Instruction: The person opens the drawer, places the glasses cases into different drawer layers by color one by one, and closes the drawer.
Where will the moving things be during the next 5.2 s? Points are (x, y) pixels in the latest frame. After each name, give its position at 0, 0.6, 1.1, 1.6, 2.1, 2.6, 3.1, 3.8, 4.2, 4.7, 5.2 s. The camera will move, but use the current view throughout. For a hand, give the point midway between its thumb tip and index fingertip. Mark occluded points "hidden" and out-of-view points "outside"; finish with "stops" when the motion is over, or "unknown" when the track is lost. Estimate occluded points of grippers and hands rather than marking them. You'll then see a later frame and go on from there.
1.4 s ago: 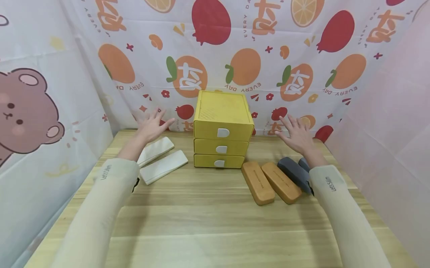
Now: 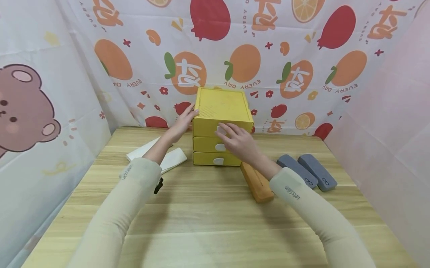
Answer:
yellow drawer with white handle: (222, 129) (223, 128) (222, 128) (222, 129) (222, 130) (222, 132) (222, 135) (223, 139) (223, 141) stops
right hand: (208, 136) (206, 131) (206, 132) (207, 133) (207, 134) (207, 137) (207, 140) (207, 143) (207, 146) (207, 149) (208, 149)

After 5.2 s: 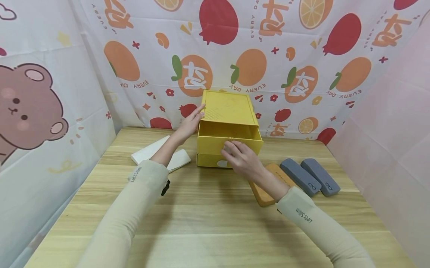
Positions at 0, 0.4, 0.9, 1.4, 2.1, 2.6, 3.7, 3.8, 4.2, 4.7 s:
yellow drawer with white handle: (229, 144) (229, 146) (229, 148) (229, 150) (230, 153) (230, 156) (229, 161) stops
right hand: (214, 151) (213, 152) (213, 154) (213, 158) (212, 163) (212, 167) (213, 173) (213, 174) (218, 172) (260, 136)

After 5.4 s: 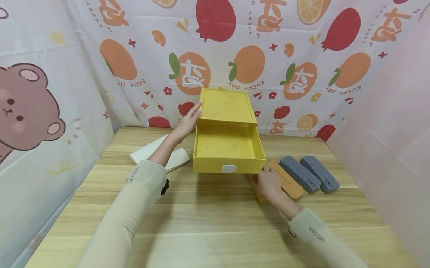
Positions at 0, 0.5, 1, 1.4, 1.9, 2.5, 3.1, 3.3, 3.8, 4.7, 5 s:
orange glasses case: (259, 183) (260, 184) (259, 183) (257, 184) (258, 182) (271, 174) (284, 154) (284, 151) (278, 144) (230, 134) (224, 133)
right hand: (242, 174) (242, 176) (241, 177) (241, 178) (244, 175) (257, 164) (273, 147) (274, 144) (269, 136) (228, 135) (223, 135)

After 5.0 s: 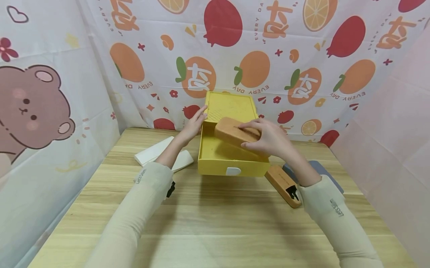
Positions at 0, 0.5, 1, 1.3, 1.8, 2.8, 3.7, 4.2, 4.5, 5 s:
orange glasses case: (241, 136) (233, 142) (229, 147) (230, 147) (230, 148) (229, 141) (229, 136) stops
right hand: (228, 138) (221, 145) (217, 151) (218, 151) (220, 154) (218, 144) (219, 141) (220, 138) (235, 128) (258, 144)

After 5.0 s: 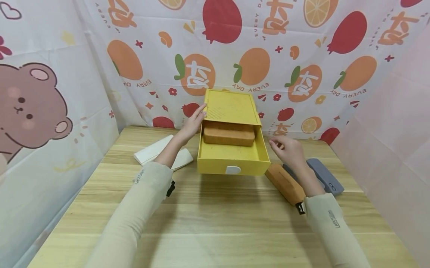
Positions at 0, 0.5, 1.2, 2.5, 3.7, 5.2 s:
orange glasses case: (286, 184) (286, 184) (285, 184) (284, 185) (291, 154) (245, 142)
right hand: (258, 143) (263, 170) (264, 179) (266, 177) (274, 148) (228, 144)

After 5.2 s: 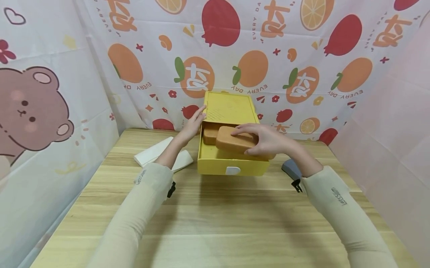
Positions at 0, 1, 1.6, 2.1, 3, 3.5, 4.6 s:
orange glasses case: (245, 142) (230, 150) stops
right hand: (227, 144) (214, 153) (213, 157) (214, 154) (216, 165) (216, 176) (217, 174)

